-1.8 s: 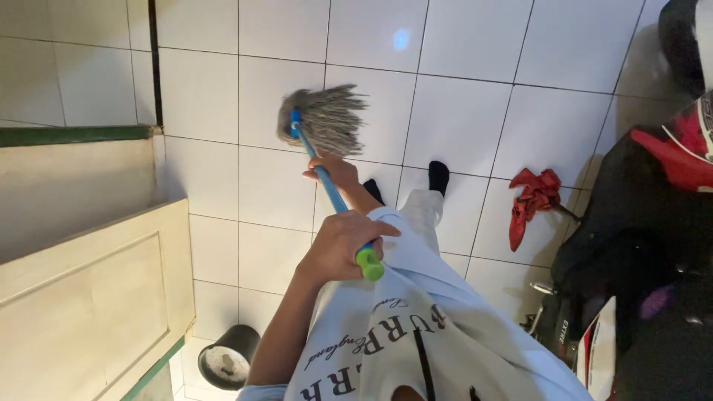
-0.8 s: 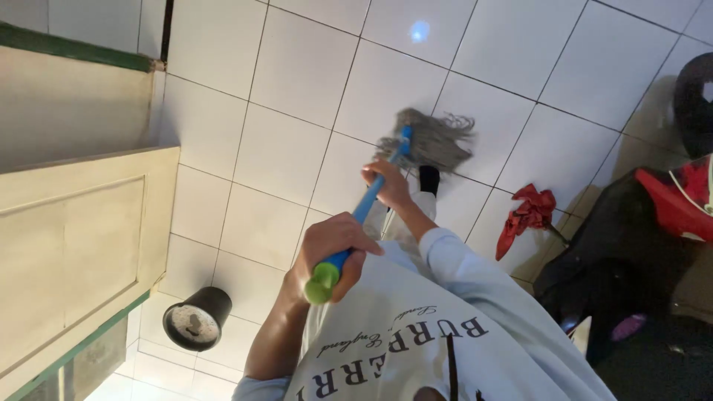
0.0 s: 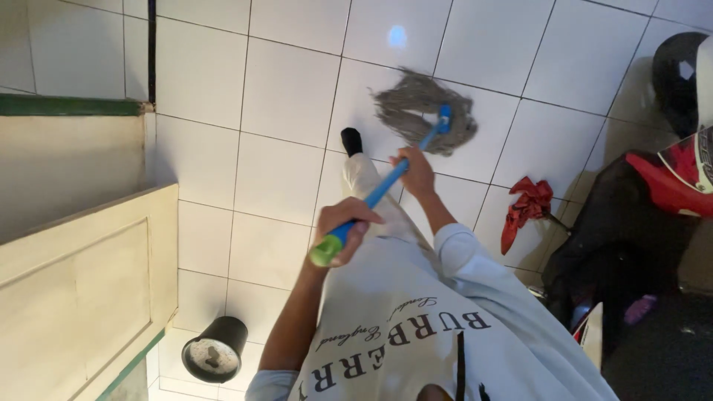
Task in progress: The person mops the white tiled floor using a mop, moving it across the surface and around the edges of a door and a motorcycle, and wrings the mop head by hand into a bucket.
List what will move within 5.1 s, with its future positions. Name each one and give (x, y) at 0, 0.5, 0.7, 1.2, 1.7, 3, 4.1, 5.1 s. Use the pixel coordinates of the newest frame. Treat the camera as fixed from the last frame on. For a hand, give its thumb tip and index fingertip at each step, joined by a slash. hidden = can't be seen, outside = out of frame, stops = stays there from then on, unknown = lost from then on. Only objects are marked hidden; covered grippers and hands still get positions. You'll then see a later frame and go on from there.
blue-handled string mop: (397, 174) (331, 115) (254, 88) (214, 56) (268, 111) (228, 138) (87, 125) outside
left hand: (361, 223)/(376, 219) (269, 157)/(285, 146) (220, 132)/(233, 112) (112, 67)/(117, 47) (160, 128)/(168, 112) (106, 151)/(108, 145) outside outside
right hand: (390, 162)/(400, 157) (331, 118)/(342, 122) (255, 100)/(265, 95) (237, 80)/(253, 79) (299, 120)/(308, 122) (268, 146)/(277, 150) (147, 141)/(162, 138) outside/(2, 17)

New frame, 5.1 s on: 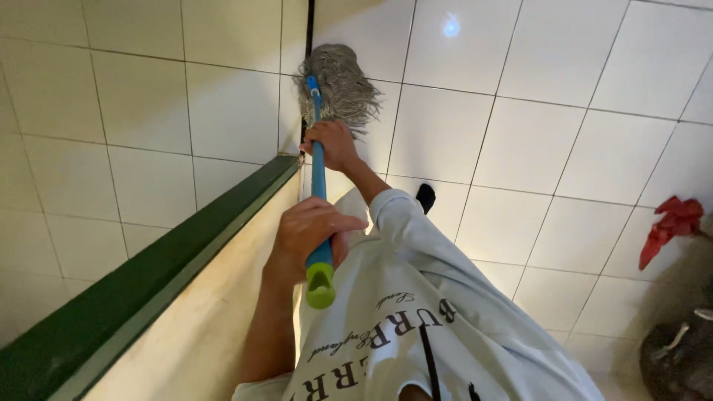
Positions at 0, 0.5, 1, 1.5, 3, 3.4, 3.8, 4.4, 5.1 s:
blue-handled string mop: (317, 157) (427, 126) (421, 51) outside (331, 26) (418, 119) (319, 155) (382, 207) (335, 259)
left hand: (349, 246)/(359, 226) (396, 175)/(411, 172) (408, 67)/(422, 52) outside (317, 1)/outside (374, 145)/(385, 142) (309, 235)/(321, 222) (353, 274)/(367, 270) (362, 358)/(369, 355)
right hand: (301, 147)/(310, 145) (418, 116)/(431, 108) (403, 63)/(413, 67) (319, 14)/(328, 11) (323, 55)/(334, 55) (412, 122)/(422, 121) (314, 147)/(323, 142) (378, 192)/(385, 185) (322, 235)/(327, 232)

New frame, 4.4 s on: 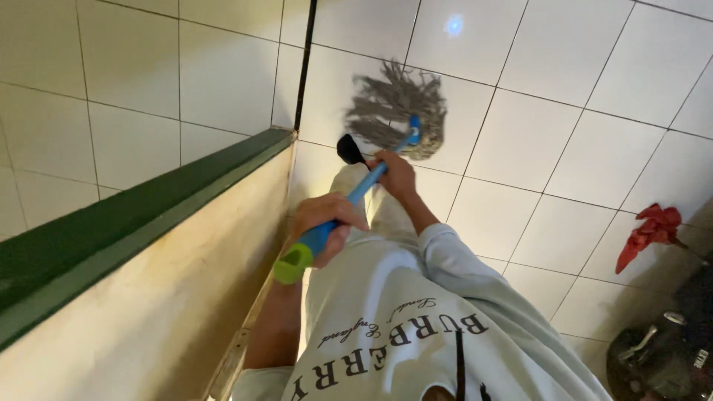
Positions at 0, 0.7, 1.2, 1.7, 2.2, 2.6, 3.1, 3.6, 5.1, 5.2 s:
blue-handled string mop: (374, 175) (322, 225) (348, 258) (380, 292) (307, 297) (383, 318) (369, 338) (333, 342) (327, 257) (328, 260)
left hand: (342, 229)/(357, 225) (345, 319)/(352, 314) (309, 346)/(317, 344) (344, 383)/(354, 387) outside outside outside outside (336, 344)/(327, 344) (328, 344)/(319, 340)
right hand: (370, 166)/(377, 160) (309, 206)/(315, 204) (343, 230)/(352, 232) (379, 254)/(385, 256) (291, 259)/(300, 259) (375, 280)/(383, 277) (354, 294)/(360, 285) (323, 302)/(328, 295) (333, 222)/(337, 213) (340, 226)/(343, 216)

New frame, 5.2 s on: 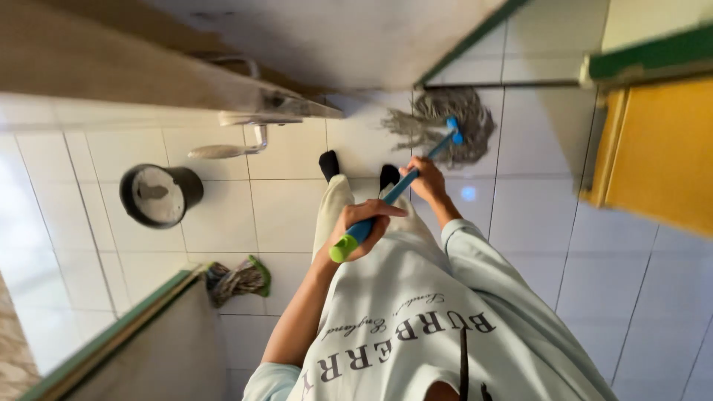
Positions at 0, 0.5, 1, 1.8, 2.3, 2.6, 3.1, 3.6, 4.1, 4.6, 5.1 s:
blue-handled string mop: (407, 180) (319, 179) (331, 198) (327, 276) (300, 330) (303, 327) (312, 310) (308, 307) (272, 334) (268, 343) (279, 345)
cream door with metal handle: (134, 84) (203, 72) (177, 106) (197, 206) (180, 278) (175, 276) (171, 301) (109, 295) (105, 324) (155, 348) (161, 340)
left hand: (386, 221)/(403, 213) (307, 167)/(287, 147) (320, 177)/(287, 157) (321, 265)/(282, 248) (290, 325)/(247, 325) (290, 322)/(246, 325) (301, 302)/(246, 334) (299, 308)/(246, 332) (257, 338)/(210, 360) (247, 347)/(230, 354) outside
right hand: (400, 173)/(408, 173) (328, 126)/(321, 87) (304, 150)/(295, 124) (327, 198)/(307, 181) (298, 269)/(263, 260) (294, 278)/(263, 264) (297, 279)/(258, 294) (294, 279)/(264, 292) (256, 319)/(224, 333) (319, 295)/(285, 293) (291, 315)/(284, 317)

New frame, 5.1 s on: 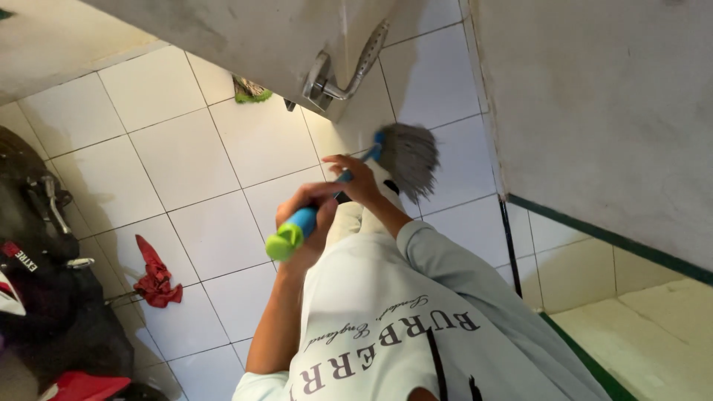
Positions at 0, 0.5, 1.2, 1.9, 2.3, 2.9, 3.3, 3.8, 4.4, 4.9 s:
blue-handled string mop: (344, 180) (382, 154) (413, 118) (447, 56) outside (438, 75) outside (470, 7) (431, 98) (498, 67)
left hand: (336, 201)/(338, 188) (400, 194)/(407, 180) (424, 168)/(432, 147) (545, 6)/outside outside (586, 8)/outside outside outside (530, 71)/(541, 47) (549, 100)/(554, 90)
right hand: (332, 169)/(325, 160) (372, 153)/(355, 148) (394, 118)/(399, 114) (420, 100)/(421, 95) (464, 4)/outside (404, 128)/(404, 125) (443, 52)/(439, 47) (435, 54)/(437, 45) (401, 136)/(403, 130) (466, 81)/(475, 81)

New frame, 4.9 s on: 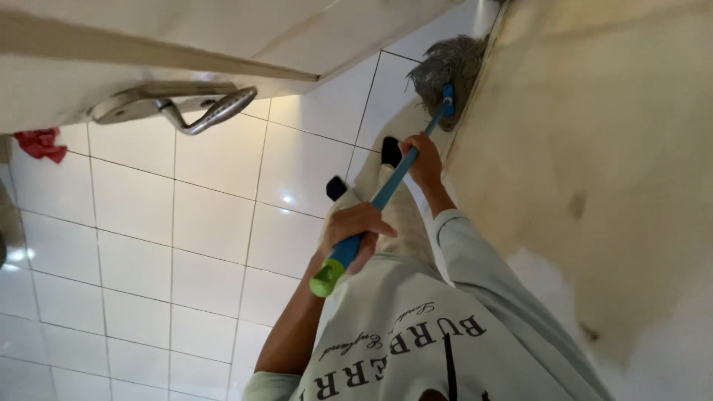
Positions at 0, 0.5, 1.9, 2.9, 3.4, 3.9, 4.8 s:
blue-handled string mop: (407, 163) (358, 222) (293, 211) (458, 83) (363, 156) (461, 80) (397, 173)
left hand: (379, 242)/(389, 237) (314, 289)/(326, 290) (268, 315)/(279, 311) (458, 148)/(473, 136) (455, 186)/(446, 144) (494, 138)/(500, 136) (377, 227)/(392, 231)
right hand: (401, 145)/(408, 150) (363, 198)/(363, 196) (293, 184)/(301, 180) (437, 83)/(448, 75) (334, 165)/(339, 160) (435, 86)/(436, 79) (382, 156)/(389, 160)

